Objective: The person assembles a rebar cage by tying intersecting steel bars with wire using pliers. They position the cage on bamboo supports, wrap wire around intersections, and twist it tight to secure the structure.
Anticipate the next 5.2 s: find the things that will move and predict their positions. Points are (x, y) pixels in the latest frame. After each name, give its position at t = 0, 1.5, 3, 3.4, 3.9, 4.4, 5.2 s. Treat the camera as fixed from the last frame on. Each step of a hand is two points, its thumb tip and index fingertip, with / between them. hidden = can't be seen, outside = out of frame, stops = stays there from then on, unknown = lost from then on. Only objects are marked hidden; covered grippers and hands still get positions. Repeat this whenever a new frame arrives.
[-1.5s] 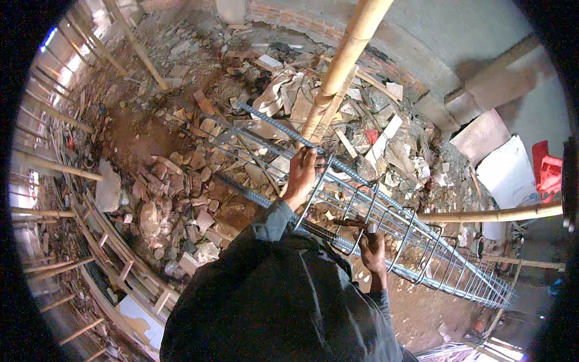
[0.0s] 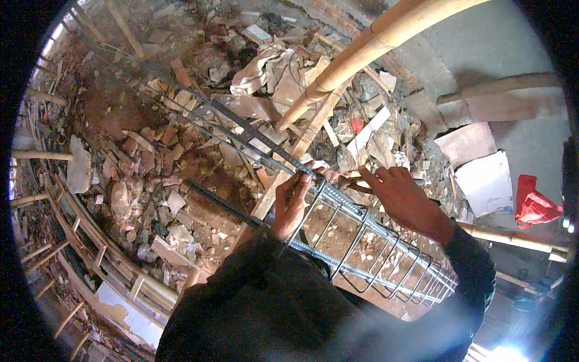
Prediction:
pliers with red-banded black handles: (355, 184) (362, 176) (355, 159) (342, 162) (333, 165) (348, 173) (344, 160)
long steel rebar cage: (371, 244) (359, 245) (364, 246) (366, 237) (366, 229) (370, 235) (367, 237)
left hand: (309, 175)/(314, 163) (318, 180)/(318, 167) (315, 178)/(314, 166) (313, 185)/(307, 169) (311, 185)/(305, 178) (309, 177)/(309, 175) (313, 177)/(305, 173)
right hand: (389, 193)/(366, 167) (383, 185)/(377, 174) (384, 152)/(367, 132) (352, 157)/(358, 142) (343, 164)/(347, 151) (374, 195)/(382, 182) (368, 153)/(361, 142)

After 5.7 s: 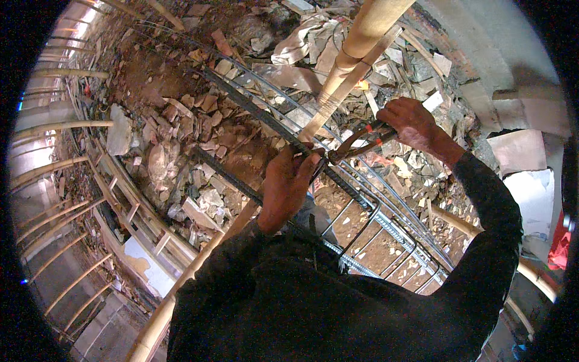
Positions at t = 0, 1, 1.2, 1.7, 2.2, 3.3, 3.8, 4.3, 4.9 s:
pliers with red-banded black handles: (362, 141) (371, 158) (370, 149) (370, 148) (372, 154) (372, 156) (371, 140) (373, 150) (392, 132)
long steel rebar cage: (373, 235) (380, 236) (379, 235) (377, 238) (375, 236) (376, 238) (377, 236) (378, 237) (385, 264)
left hand: (315, 156)/(313, 150) (315, 152)/(313, 146) (316, 153)/(313, 147) (318, 151)/(314, 147) (316, 149)/(309, 146) (316, 151)/(309, 148) (317, 148)/(309, 147) (317, 145)/(308, 142) (299, 141)/(280, 133)
right hand: (392, 129)/(383, 117) (403, 184)/(401, 165) (406, 158)/(396, 128) (401, 155)/(392, 144) (400, 179)/(391, 148) (406, 177)/(419, 170) (408, 137)/(399, 113) (407, 167)/(410, 161) (411, 162)/(422, 158)

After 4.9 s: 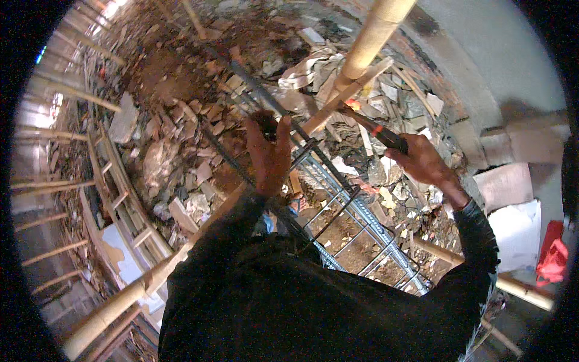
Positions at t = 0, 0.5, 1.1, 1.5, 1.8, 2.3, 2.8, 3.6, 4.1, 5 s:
pliers with red-banded black handles: (373, 128) (376, 175) (303, 242) (288, 265) (289, 276) (297, 297) (220, 230) (207, 224) stops
left hand: (297, 122)/(283, 117) (338, 144)/(352, 136) (301, 217)/(304, 211) (264, 162)/(278, 158) (186, 119)/(200, 112) (150, 155)/(159, 151) (123, 187)/(128, 175) (179, 201)/(174, 189) (207, 218)/(202, 212) (241, 195)/(240, 182)
right hand: (389, 155)/(399, 154) (374, 206)/(381, 209) (294, 263)/(297, 246) (277, 285)/(286, 261) (278, 292)/(288, 273) (297, 293)/(299, 286) (215, 225)/(213, 213) (209, 216)/(220, 193) (243, 252)/(243, 249) (254, 231)/(265, 212)

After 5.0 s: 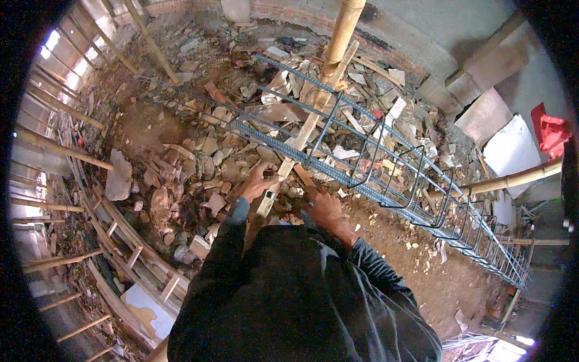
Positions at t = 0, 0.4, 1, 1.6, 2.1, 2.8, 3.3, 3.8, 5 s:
thin tie wire: hidden hidden hidden hidden (333, 88) (353, 60) (308, 138) (286, 178) (179, 295)
left hand: (282, 178)/(275, 171) (282, 168)/(282, 161) (275, 165)/(273, 160) (267, 177)/(263, 164) (270, 187)/(264, 173) (260, 172)/(253, 156) (285, 84)/(316, 89) (309, 99)/(317, 115) (217, 242)/(204, 228)
right hand: (306, 206)/(309, 184) (306, 207)/(305, 188) (336, 198)/(326, 181) (336, 87)/(337, 84) (329, 91)/(330, 89) (350, 60)/(351, 61) (310, 173)/(313, 160) (274, 221)/(272, 218) (189, 309)/(177, 311)

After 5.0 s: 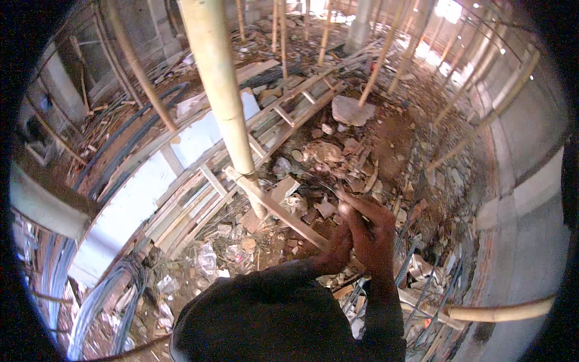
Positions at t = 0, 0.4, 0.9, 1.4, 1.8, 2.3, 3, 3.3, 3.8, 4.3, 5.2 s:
long steel rebar cage: (425, 299) (425, 299) (425, 299) (425, 299) (425, 299) (425, 299) (425, 299) (425, 299) (425, 299) (425, 299) (444, 276)
thin tie wire: (333, 190) (284, 181) (280, 162) (247, 117) (241, 115) (244, 116) (364, 92) (459, 250) outside outside (347, 334)
left hand: (365, 232)/(370, 221) (278, 186)/(290, 177) (274, 161)/(286, 158) (243, 117)/(251, 115) (238, 116)/(244, 112) (241, 121)/(250, 114) (337, 169)/(346, 176) (410, 252)/(399, 267) (384, 349)/(371, 356) (375, 309)/(374, 311) (405, 263)/(400, 264)
right hand: (349, 208)/(346, 194) (291, 190)/(291, 180) (289, 176)/(284, 165) (256, 127)/(251, 118) (248, 124)/(245, 116) (248, 119)/(246, 113) (372, 106)/(371, 105) (522, 224)/(516, 221) unknown

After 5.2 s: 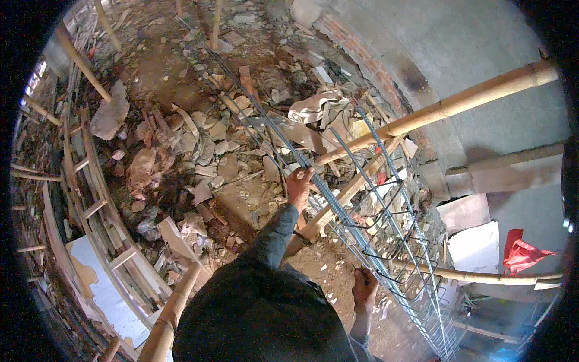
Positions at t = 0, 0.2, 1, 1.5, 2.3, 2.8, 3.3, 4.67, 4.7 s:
long steel rebar cage: (398, 240) (396, 239) (389, 247) stops
thin tie wire: (360, 270) (362, 272) (341, 266) (338, 272) (339, 273) (344, 274) (342, 241) (347, 226) (343, 227)
left hand: (311, 168)/(309, 171) (310, 167)/(307, 169) (331, 207)/(338, 203) (332, 209)/(337, 204) (337, 212)/(340, 209) (352, 214)/(355, 207) (356, 214)/(362, 201) (358, 207)/(349, 203) (359, 206)/(350, 204)
right hand: (356, 271)/(355, 272) (357, 273)/(356, 274) (337, 271)/(336, 270) (336, 277)/(335, 275) (336, 279)/(336, 275) (342, 279)/(341, 276) (341, 242)/(345, 243) (347, 226)/(347, 227) (345, 228)/(342, 228)

